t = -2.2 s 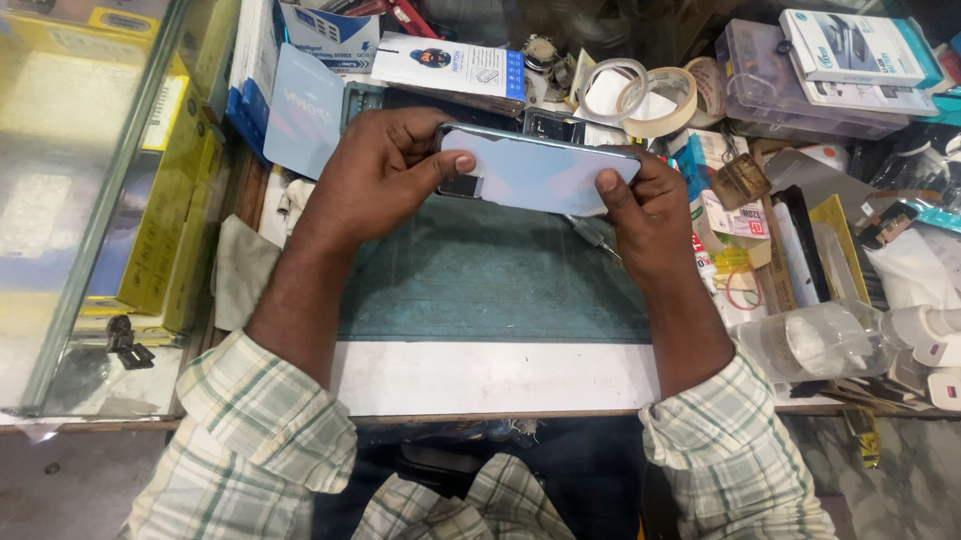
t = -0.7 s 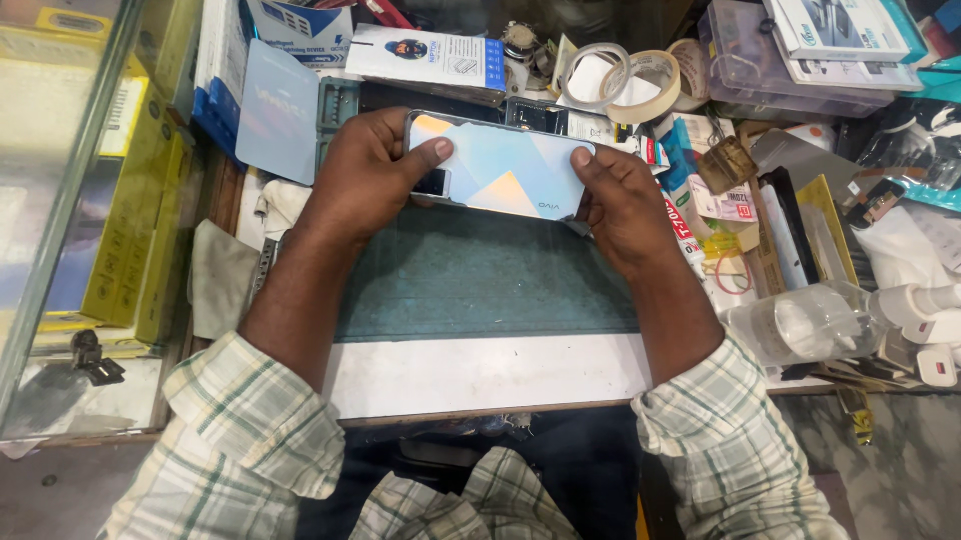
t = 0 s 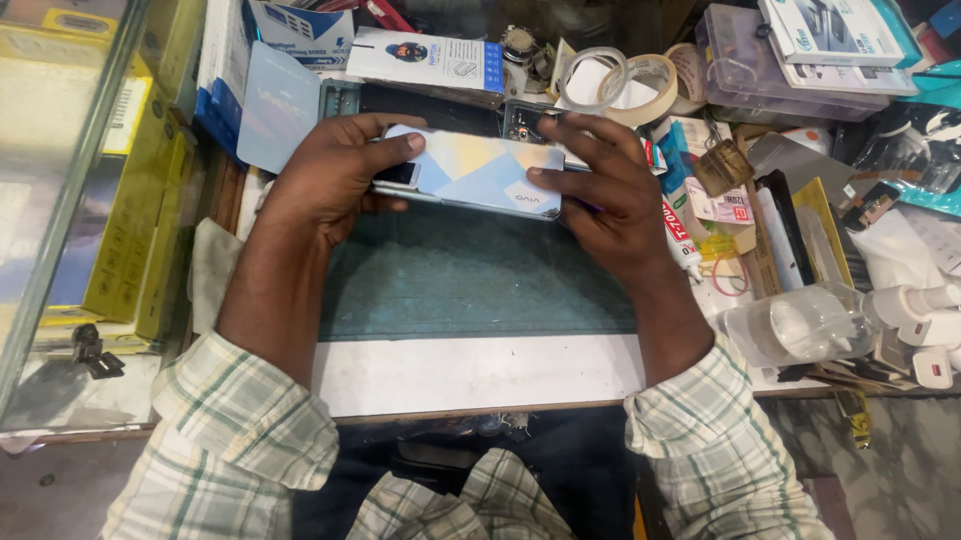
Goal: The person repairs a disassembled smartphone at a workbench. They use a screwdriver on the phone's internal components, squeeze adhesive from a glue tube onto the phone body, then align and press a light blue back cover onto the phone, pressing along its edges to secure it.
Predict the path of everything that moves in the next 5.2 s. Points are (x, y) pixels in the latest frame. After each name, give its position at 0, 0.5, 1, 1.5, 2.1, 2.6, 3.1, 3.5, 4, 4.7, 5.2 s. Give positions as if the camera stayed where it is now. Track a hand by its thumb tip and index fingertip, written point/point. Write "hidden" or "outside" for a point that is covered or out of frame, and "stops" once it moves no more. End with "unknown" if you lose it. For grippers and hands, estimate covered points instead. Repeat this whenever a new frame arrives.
light blue smartphone: (473, 172) (472, 183) (488, 173) (490, 187) (505, 169) (468, 246) stops
left hand: (418, 139)/(424, 131) (425, 152)/(416, 115) (429, 126)/(439, 127) (449, 169)/(457, 146) (467, 190)/(461, 132) (431, 229)/(382, 233) (431, 234)/(380, 227) (434, 235)/(369, 208) (444, 195)/(394, 180) (443, 161)/(408, 141) (296, 107)/(254, 59)
right hand: (559, 199)/(533, 174) (568, 217)/(526, 192) (556, 213)/(538, 182) (546, 227)/(503, 194) (532, 209)/(522, 165) (502, 261)/(498, 241) (499, 265)/(507, 237) (496, 266)/(508, 220) (493, 266)/(507, 225) (496, 265)/(498, 223) (498, 264)/(499, 223)

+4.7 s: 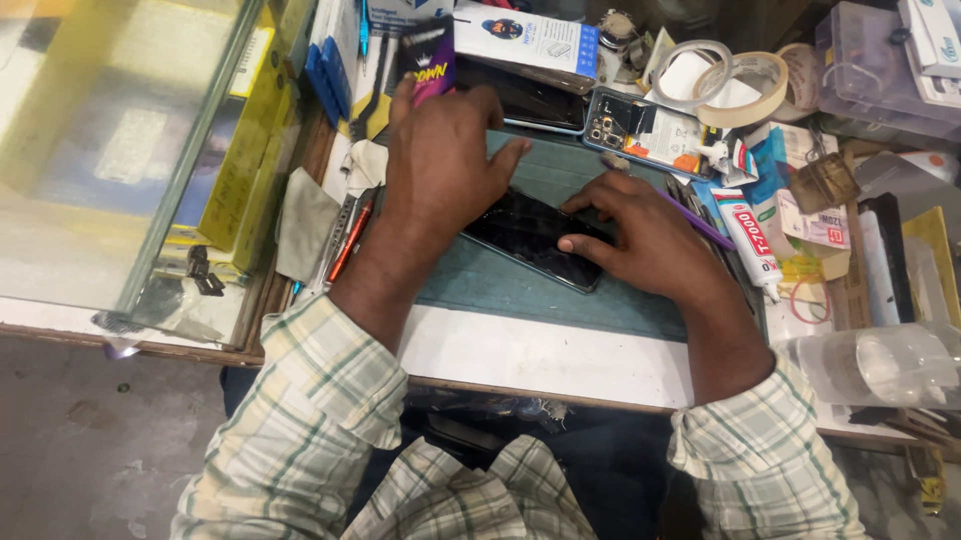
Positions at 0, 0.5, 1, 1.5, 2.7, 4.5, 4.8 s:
left hand: (527, 142)/(496, 118) (392, 73)/(362, 22) (368, 46)/(383, 27) (388, 83)/(335, 32) (523, 256)/(536, 195) (534, 236)/(536, 193) (534, 232)/(536, 192)
right hand: (561, 254)/(570, 212) (564, 252)/(570, 212) (564, 255)/(570, 214) (563, 256)/(569, 215) (560, 260)/(568, 220) outside outside

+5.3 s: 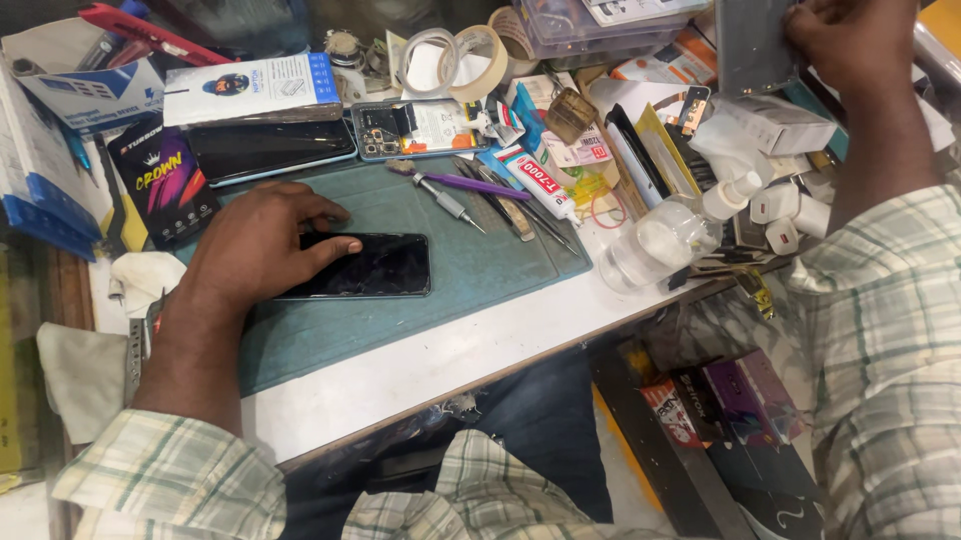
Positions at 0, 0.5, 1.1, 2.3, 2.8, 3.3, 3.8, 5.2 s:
glossy deep blue back cover: (754, 45) (752, 49) (750, 54) hidden (764, 101) stops
gold and black phone panel: hidden hidden hidden (699, 108) (757, 35) (737, 67) (722, 79) (692, 77)

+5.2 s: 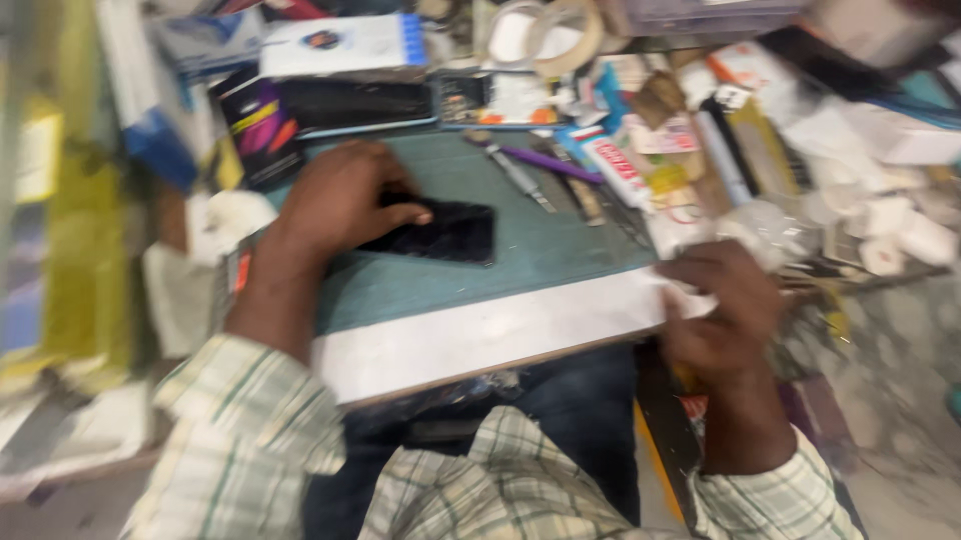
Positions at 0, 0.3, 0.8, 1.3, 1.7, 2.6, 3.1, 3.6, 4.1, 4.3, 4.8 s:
light blue smartphone: (425, 229) (428, 226) (426, 224) (421, 226) (426, 225) (446, 234) (465, 228) (464, 234) (467, 237) (464, 239) (436, 248)
left hand: (422, 222)/(409, 196) (425, 214)/(406, 187) (430, 235)/(410, 178) (428, 238)/(396, 182) (436, 238)/(407, 179) (460, 220)/(442, 186) (462, 216)/(429, 199) (459, 232)/(425, 201) (454, 301)/(463, 190) (451, 274)/(449, 207) (427, 293)/(425, 233)
right hand: (668, 281)/(671, 259) (469, 277)/(472, 240) (466, 270)/(469, 232) (472, 260)/(479, 241) (479, 258)/(480, 241) unknown

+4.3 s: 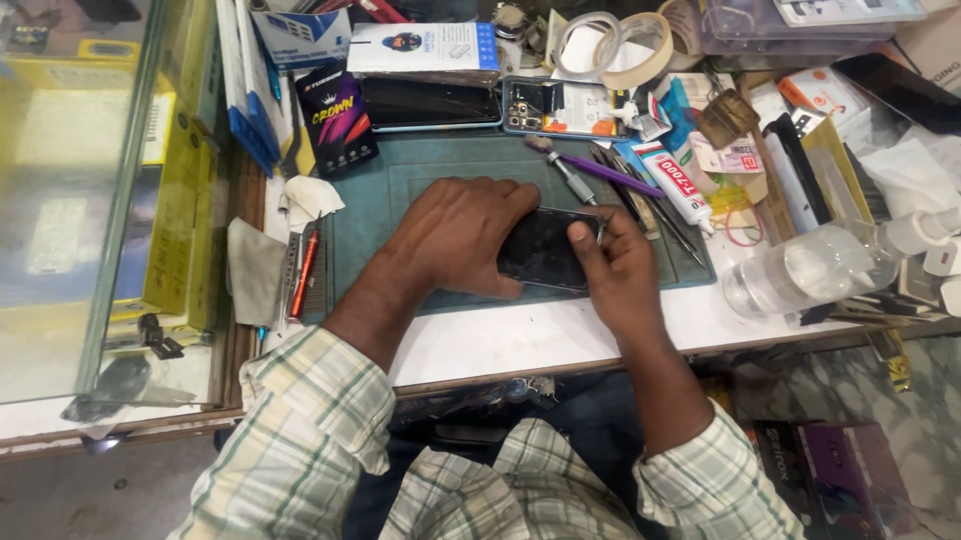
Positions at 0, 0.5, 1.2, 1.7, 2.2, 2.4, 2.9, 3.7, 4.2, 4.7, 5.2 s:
light blue smartphone: (529, 247) (503, 253) (529, 232) (528, 234) (522, 234) (519, 231) (510, 235) (524, 216) (523, 220) (517, 210) (512, 218)
left hand: (514, 281)/(519, 215) (490, 297)/(491, 239) (498, 214)/(497, 204) (481, 185)/(488, 195) (477, 166)/(475, 186) (477, 156)/(473, 178) (480, 155)/(485, 167) (487, 158)/(501, 175) (495, 159)/(496, 177) (481, 146)/(487, 165) (466, 140)/(497, 160)
right hand: (572, 230)/(574, 216) (542, 283)/(528, 241) (567, 251)/(574, 248) (572, 246)/(574, 237) (566, 247)/(571, 240) (556, 249)/(565, 241) (507, 297)/(551, 204) (529, 277)/(579, 194) (526, 280)/(571, 195) (541, 274)/(549, 205) (577, 267)/(548, 221)

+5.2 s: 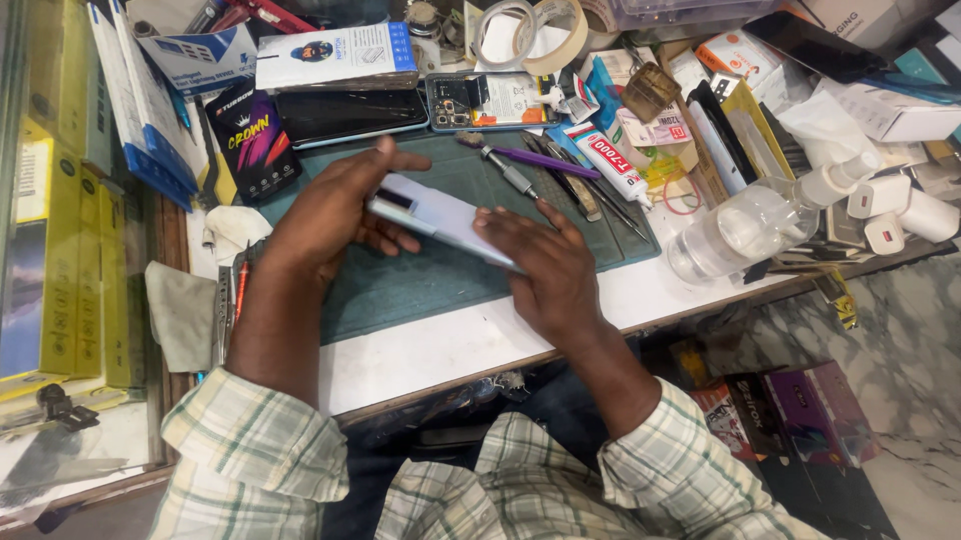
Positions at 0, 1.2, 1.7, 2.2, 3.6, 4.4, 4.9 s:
light blue smartphone: (446, 220) (471, 204) (470, 210) (471, 210) (464, 234) (453, 265) (441, 254)
left hand: (385, 147)/(424, 163) (466, 214)/(417, 172) (468, 209)/(429, 163) (461, 204)/(426, 164) (438, 238)/(436, 216) (415, 299)/(428, 242) (417, 297)/(407, 236)
right hand: (519, 260)/(480, 219) (504, 245)/(503, 210) (506, 245)/(495, 208) (513, 245)/(496, 206) (483, 261)/(497, 224) (462, 322)/(458, 260) (535, 214)/(535, 206)

